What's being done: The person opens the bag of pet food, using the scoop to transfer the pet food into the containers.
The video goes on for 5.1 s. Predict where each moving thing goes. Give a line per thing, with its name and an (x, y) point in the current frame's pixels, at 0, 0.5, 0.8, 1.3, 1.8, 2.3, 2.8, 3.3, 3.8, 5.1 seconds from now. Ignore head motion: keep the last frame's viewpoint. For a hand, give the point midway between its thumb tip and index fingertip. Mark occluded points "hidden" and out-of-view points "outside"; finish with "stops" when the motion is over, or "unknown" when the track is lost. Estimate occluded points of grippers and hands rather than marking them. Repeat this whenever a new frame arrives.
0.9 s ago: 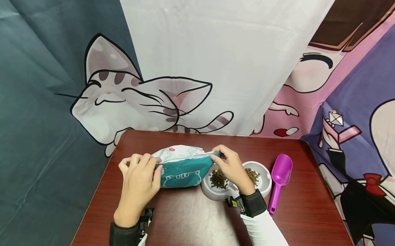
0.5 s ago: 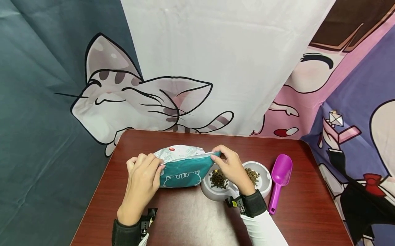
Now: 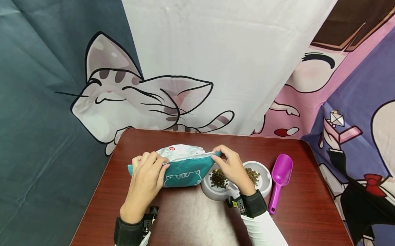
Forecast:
left hand: (164, 163) (167, 162) (170, 163) (173, 163) (175, 165) (175, 165) (175, 164) (176, 165) (177, 164) (173, 165)
right hand: (207, 155) (207, 156) (207, 156) (205, 157) (205, 161) (210, 158) (201, 161) (197, 162) (193, 162) (180, 165)

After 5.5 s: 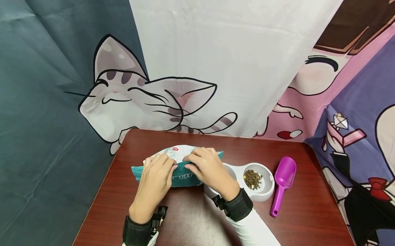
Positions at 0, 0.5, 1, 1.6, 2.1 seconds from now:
teal and white pet food bag: (180, 167) (179, 167) (176, 165) (177, 162) (176, 151)
left hand: (171, 166) (168, 162) (140, 158) (150, 168) (150, 157)
right hand: (180, 164) (182, 159) (208, 146) (200, 158) (199, 147)

